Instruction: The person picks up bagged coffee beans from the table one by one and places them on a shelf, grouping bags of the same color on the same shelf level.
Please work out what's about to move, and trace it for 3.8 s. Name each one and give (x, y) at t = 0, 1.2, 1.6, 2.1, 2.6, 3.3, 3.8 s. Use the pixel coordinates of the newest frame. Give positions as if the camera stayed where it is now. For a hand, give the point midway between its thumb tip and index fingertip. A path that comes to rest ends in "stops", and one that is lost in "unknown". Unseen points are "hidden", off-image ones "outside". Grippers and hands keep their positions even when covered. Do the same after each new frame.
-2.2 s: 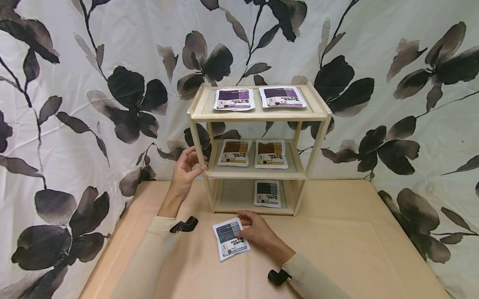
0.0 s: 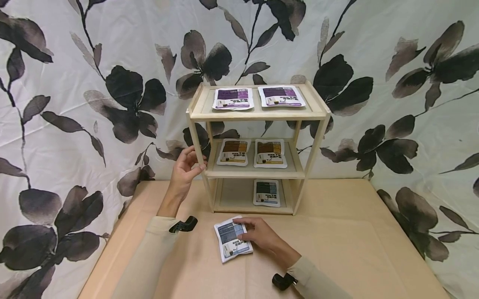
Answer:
blue-gray and white coffee bag: (234, 239) (236, 223) (237, 215) (237, 208) (237, 201) (238, 196) (236, 193)
right hand: (241, 230) (246, 216) (248, 209) (249, 202) (249, 196) (249, 189) (248, 188)

